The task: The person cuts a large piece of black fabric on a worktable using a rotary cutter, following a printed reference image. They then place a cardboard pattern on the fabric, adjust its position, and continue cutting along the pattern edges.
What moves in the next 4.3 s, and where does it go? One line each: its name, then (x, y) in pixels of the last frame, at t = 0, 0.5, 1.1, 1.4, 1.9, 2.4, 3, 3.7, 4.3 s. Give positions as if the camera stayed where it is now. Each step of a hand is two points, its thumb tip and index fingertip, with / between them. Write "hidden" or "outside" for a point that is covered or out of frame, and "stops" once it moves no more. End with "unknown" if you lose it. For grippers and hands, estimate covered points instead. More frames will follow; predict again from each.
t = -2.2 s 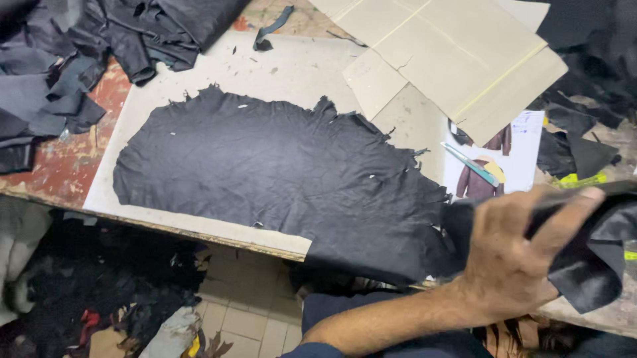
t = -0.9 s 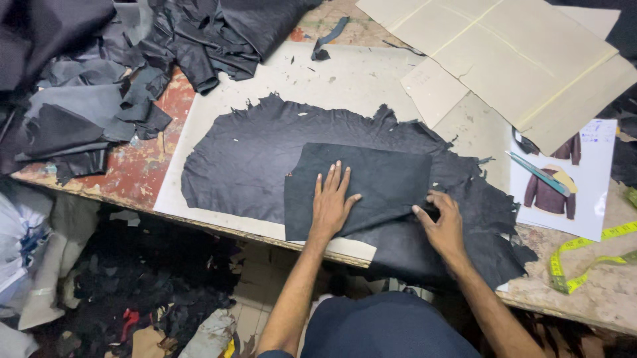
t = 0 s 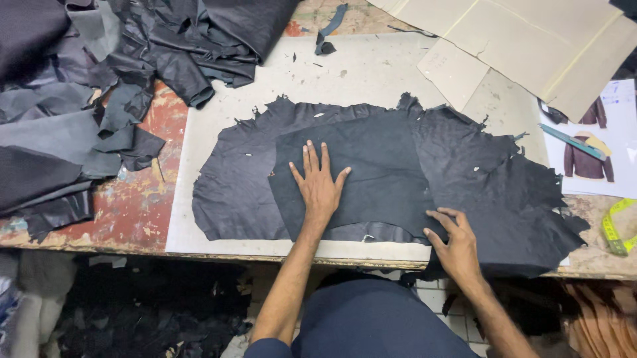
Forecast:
dark green-black cut leather panel: (353, 175) (351, 173) (346, 175) (340, 181) (335, 175) (335, 175) (334, 171) (331, 173) (359, 176)
left hand: (350, 169)/(323, 143) (357, 182)/(337, 147) (354, 186)/(331, 148) (350, 194)/(324, 157) (343, 187)/(316, 151) (333, 193)/(307, 170) (278, 182)/(273, 164) (335, 195)/(348, 166) (391, 171)/(368, 145)
right hand: (426, 231)/(430, 209) (428, 235)/(428, 223) (456, 233)/(455, 224) (464, 232)/(462, 223) (425, 232)/(418, 219) (422, 237)/(416, 225) (418, 242)/(412, 230) (419, 242)/(414, 228) (427, 224)/(432, 206)

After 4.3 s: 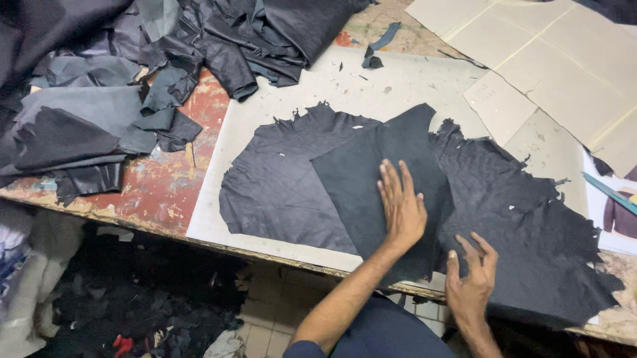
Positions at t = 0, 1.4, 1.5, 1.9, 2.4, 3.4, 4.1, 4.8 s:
dark green-black cut leather panel: (386, 194) (373, 192) (373, 193) (375, 195) (372, 199) (345, 204) (359, 209) (379, 201)
left hand: (420, 194)/(401, 164) (308, 209)/(310, 191) (308, 209)/(310, 192) (332, 198)/(330, 178) (350, 182)/(337, 158) (359, 207)/(331, 159) (362, 208)/(333, 160) (363, 200)/(334, 153)
right hand: (452, 254)/(461, 237) (418, 219)/(423, 193) (427, 222)/(430, 199) (426, 261)/(428, 240) (426, 271)/(429, 249) (414, 204)/(413, 190) (442, 220)/(451, 199) (444, 250)/(448, 228)

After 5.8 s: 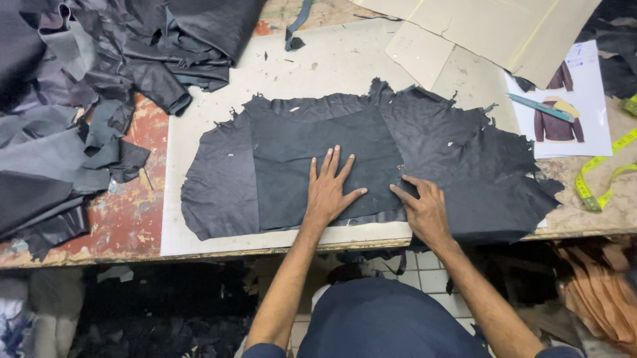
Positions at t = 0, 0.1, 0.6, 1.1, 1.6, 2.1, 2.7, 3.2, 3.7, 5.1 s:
teal utility knife: (542, 108) (542, 108) (542, 108) (542, 108) (530, 98) (536, 92) (405, 185) (403, 189) (412, 217) (405, 134)
left hand: (365, 190)/(351, 155) (368, 194)/(352, 155) (371, 192)/(352, 151) (372, 172)/(377, 138) (376, 195)/(380, 140) (380, 197)/(386, 146) (387, 196)/(405, 160) (390, 195)/(411, 163) (392, 198)/(411, 163) (387, 154)/(373, 120)
right hand: (405, 203)/(392, 186) (404, 202)/(392, 186) (417, 208)/(407, 192) (554, 130)/(547, 104) (537, 106)/(532, 91) (536, 101)/(544, 90) (397, 189)/(413, 174) (397, 189)/(411, 175) (406, 223)/(408, 201) (404, 141)/(404, 120)

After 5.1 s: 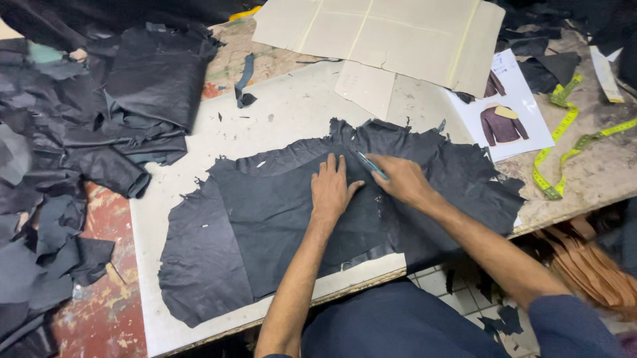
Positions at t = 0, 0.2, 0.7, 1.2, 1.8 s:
teal utility knife: (373, 166) (354, 152) (352, 150) (385, 196) (498, 180)
left hand: (361, 186)/(340, 156) (367, 193)/(340, 155) stops
right hand: (374, 173)/(369, 153) (354, 160)/(348, 142) (353, 159)/(345, 143) (389, 206)/(381, 187) (488, 193)/(493, 178)

